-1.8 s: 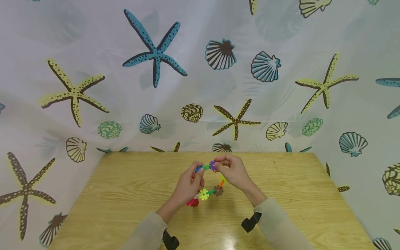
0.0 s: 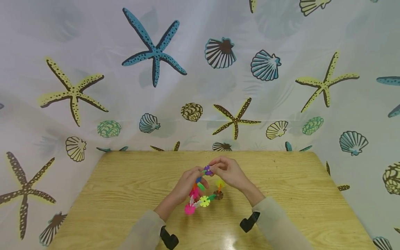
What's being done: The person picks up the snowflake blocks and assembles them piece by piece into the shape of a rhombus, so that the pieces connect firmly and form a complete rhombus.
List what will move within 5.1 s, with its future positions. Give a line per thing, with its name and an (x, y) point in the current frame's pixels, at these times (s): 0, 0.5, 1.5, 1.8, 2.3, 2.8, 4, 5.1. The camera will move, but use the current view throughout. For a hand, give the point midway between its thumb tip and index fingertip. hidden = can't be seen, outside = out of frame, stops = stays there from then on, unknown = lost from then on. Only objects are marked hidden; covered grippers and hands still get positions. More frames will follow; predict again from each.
multicolored snowflake block assembly: (204, 192) (202, 191) (194, 187) (191, 184) (189, 184) (188, 186) (186, 190) (191, 194)
green snowflake block: hidden hidden (200, 187) (200, 187) (200, 187) (199, 188) (207, 168) (202, 169)
left hand: (196, 168) (195, 167) (184, 161) (178, 157) (177, 159) (176, 162) (180, 165) (188, 169)
right hand: (199, 163) (196, 164) (202, 162) (199, 172) (191, 181) (189, 180) (198, 163) (194, 163)

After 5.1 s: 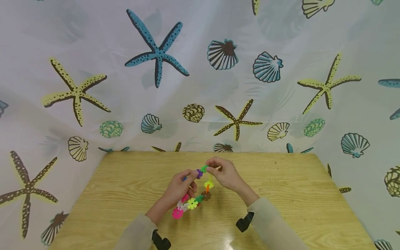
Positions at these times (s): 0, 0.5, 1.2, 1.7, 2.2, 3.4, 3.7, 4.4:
multicolored snowflake block assembly: (193, 195) (194, 196) (195, 194) (195, 191) (194, 188) stops
green snowflake block: (204, 169) (203, 170) (204, 168) (200, 163) (197, 161) (193, 159) stops
left hand: (189, 170) (190, 171) (189, 169) (185, 167) (178, 161) stops
right hand: (195, 163) (194, 164) (195, 162) (200, 163) (201, 176) (188, 194) stops

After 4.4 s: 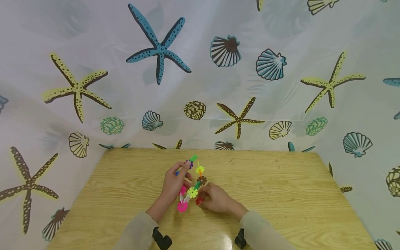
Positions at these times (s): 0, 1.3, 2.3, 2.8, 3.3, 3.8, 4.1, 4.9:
multicolored snowflake block assembly: (192, 185) (197, 191) (200, 192) (202, 190) (204, 186) stops
green snowflake block: (194, 159) (203, 164) (207, 168) (207, 166) (206, 162) (204, 162) stops
red snowflake block: (199, 201) (212, 162) (213, 163) (212, 162) (210, 157) (210, 157) stops
left hand: (181, 161) (189, 166) (194, 168) (194, 167) (193, 163) stops
right hand: (189, 192) (202, 155) (201, 156) (201, 155) (204, 159) (199, 161) stops

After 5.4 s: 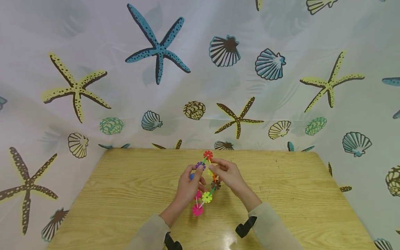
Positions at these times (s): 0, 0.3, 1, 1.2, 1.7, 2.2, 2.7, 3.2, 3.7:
green snowflake block: (204, 160) (204, 161) (207, 163) (207, 163) (208, 163) (206, 163) (208, 165) stops
red snowflake block: (208, 155) (208, 155) (210, 157) (211, 158) (212, 158) (209, 158) (210, 161) (209, 163) (210, 164)
left hand: (192, 162) (192, 163) (194, 165) (195, 166) (196, 166) (194, 165) (194, 165) (192, 168) (190, 171)
right hand: (199, 159) (199, 159) (200, 154) (200, 154) (201, 154) (204, 162) (205, 168) stops

